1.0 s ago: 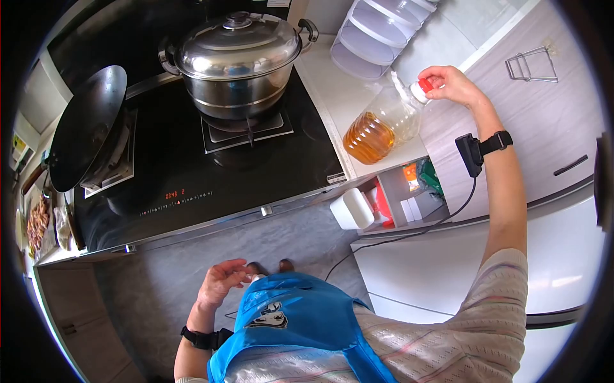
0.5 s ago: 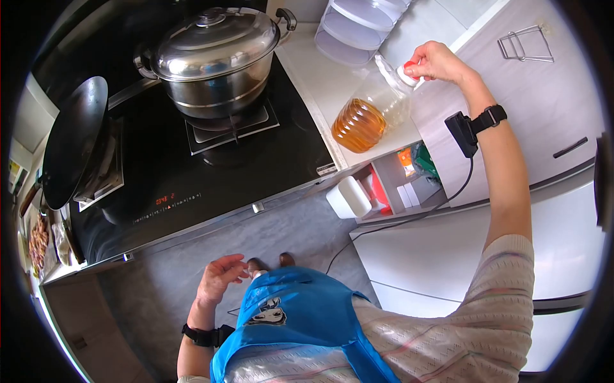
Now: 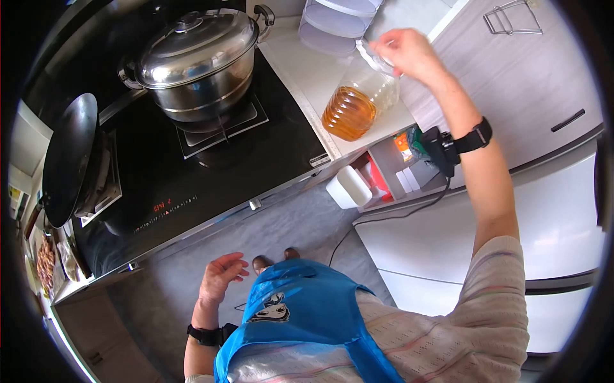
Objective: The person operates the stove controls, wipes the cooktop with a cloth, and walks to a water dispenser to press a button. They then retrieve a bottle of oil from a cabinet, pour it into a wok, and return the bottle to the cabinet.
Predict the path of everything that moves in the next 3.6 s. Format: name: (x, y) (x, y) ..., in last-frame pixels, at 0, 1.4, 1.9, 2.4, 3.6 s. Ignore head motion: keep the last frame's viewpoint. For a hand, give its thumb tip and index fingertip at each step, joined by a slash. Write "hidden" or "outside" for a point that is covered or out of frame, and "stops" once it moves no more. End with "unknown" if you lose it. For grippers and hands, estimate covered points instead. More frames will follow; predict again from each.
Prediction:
clear plastic oil bottle with red cap: (362, 98) (406, 138) (399, 142) (387, 157) hidden
left hand: (240, 265)/(243, 256) (288, 245)/(286, 243) (297, 251)/(295, 250) (274, 303)/(273, 296) (121, 374)/(121, 369)
right hand: (371, 46)/(387, 46) (409, 151)/(412, 157) (400, 149)/(409, 137) (312, 239)/(307, 225) (48, 226)/(46, 223)

